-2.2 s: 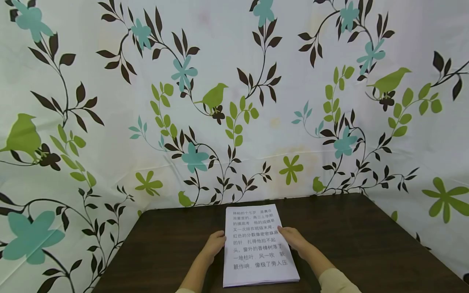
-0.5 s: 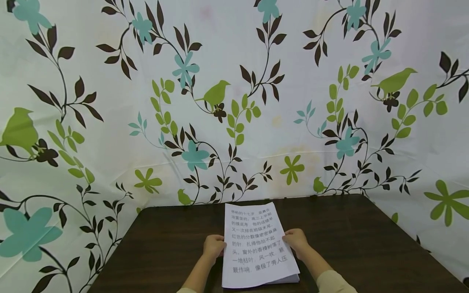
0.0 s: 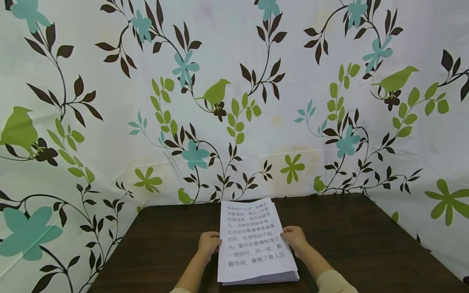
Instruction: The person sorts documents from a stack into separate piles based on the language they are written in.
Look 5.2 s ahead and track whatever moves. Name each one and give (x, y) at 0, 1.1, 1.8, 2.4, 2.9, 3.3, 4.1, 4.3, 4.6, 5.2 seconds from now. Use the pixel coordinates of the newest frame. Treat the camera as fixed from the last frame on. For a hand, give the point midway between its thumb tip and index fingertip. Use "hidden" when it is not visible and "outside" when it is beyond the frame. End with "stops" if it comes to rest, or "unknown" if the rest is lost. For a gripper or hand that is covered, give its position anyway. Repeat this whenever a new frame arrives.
white sheet with Chinese text: (253, 237) (219, 234) (195, 243) (185, 245) stops
left hand: (219, 244) (182, 238) (157, 244) (149, 248) (147, 248) (144, 248) (142, 243) (146, 241) (161, 236) (194, 226)
right hand: (281, 238) (249, 227) (225, 239) (212, 243) (210, 246) (209, 251) (210, 247) (211, 247) (219, 238) (244, 222)

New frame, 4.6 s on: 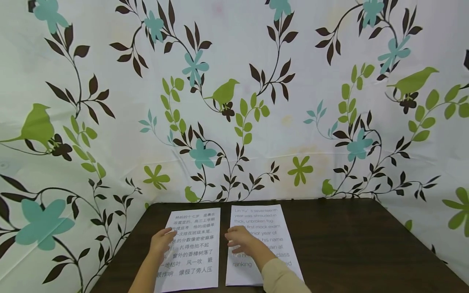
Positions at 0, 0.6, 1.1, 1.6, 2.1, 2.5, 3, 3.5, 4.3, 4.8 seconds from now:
left hand: (168, 233) (200, 225) (215, 228) (224, 236) (227, 239) (229, 238) (228, 237) (228, 235) (231, 242) (233, 239)
right hand: (224, 238) (249, 223) (277, 221) (289, 232) (289, 239) (291, 239) (291, 239) (289, 232) (289, 243) (295, 240)

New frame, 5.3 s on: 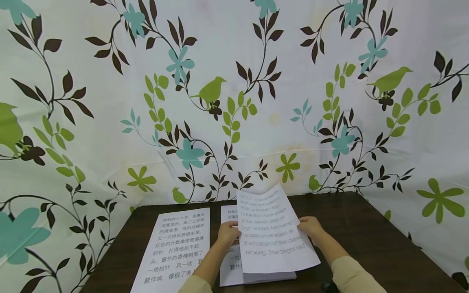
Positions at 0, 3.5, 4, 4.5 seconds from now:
white sheet with English text: (271, 230) (326, 236) stops
left hand: (238, 233) (297, 241) (298, 243) (302, 240)
right hand: (299, 231) (357, 234) (360, 235) (361, 236)

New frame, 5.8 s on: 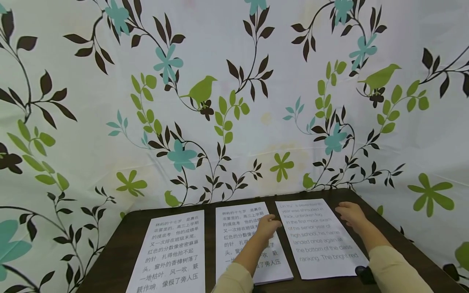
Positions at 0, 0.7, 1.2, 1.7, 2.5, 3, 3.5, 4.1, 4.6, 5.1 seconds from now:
left hand: (278, 223) (248, 216) (226, 220) (214, 231) (214, 236) (216, 234) (214, 234) (217, 243) stops
right hand: (341, 208) (305, 203) (286, 211) (280, 225) (278, 234) (277, 234) (277, 231) (276, 239) (277, 239) (279, 236)

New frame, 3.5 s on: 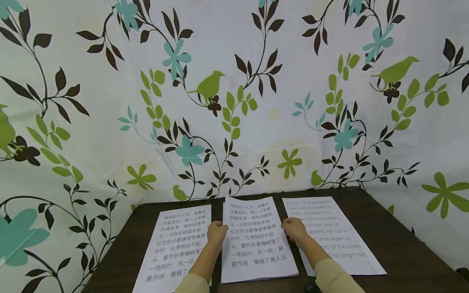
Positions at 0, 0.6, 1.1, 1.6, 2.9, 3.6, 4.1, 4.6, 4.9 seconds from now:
white sheet with Chinese text: (255, 237) (255, 236) (256, 235) (256, 232) (237, 219) (219, 218) (207, 218) (194, 219) (188, 221)
left hand: (221, 229) (223, 238) (223, 237) (225, 235) (204, 223) (185, 223) (172, 223) (158, 223) (152, 225)
right hand: (283, 228) (282, 236) (283, 235) (286, 232) (265, 218) (248, 216) (237, 217) (225, 217) (219, 219)

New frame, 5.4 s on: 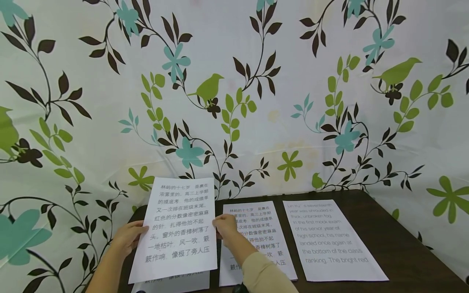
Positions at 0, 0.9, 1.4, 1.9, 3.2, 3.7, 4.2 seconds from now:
white sheet with Chinese text: (179, 225) (169, 231) (170, 239) (173, 243) (178, 246) stops
left hand: (141, 229) (132, 236) (135, 240) (141, 244) unknown
right hand: (209, 225) (200, 230) (200, 236) (198, 241) (202, 245) (207, 242) (213, 235)

